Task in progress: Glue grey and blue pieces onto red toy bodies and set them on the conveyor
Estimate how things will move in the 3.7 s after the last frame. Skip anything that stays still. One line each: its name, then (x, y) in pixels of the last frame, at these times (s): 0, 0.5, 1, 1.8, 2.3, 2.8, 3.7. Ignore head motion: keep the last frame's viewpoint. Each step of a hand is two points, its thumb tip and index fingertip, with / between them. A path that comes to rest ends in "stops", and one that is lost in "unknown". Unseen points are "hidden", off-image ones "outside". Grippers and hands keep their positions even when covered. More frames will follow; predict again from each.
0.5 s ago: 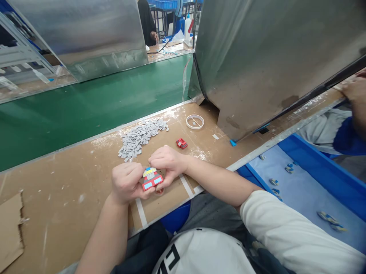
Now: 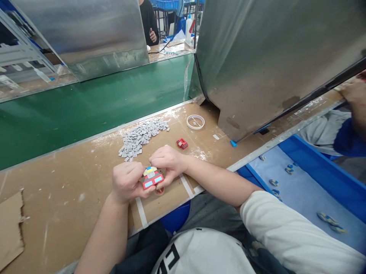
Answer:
red toy body with blue, yellow and grey pieces: (152, 177) (151, 178) (141, 169) (149, 103) (151, 79) stops
red toy body: (182, 144) (182, 144) (182, 144) (182, 144) (182, 144) (180, 143) (145, 152)
left hand: (158, 181)/(140, 184) (158, 181)/(139, 184) (150, 168)/(142, 158) (146, 151)/(145, 150) (146, 152)/(144, 158) (150, 152)/(148, 153) (154, 157)/(149, 141)
right hand: (151, 192)/(160, 171) (149, 191)/(160, 171) (148, 175)/(154, 161) (159, 106)/(160, 101) (157, 105)/(158, 103) (175, 152)/(175, 144) (154, 184)/(166, 182)

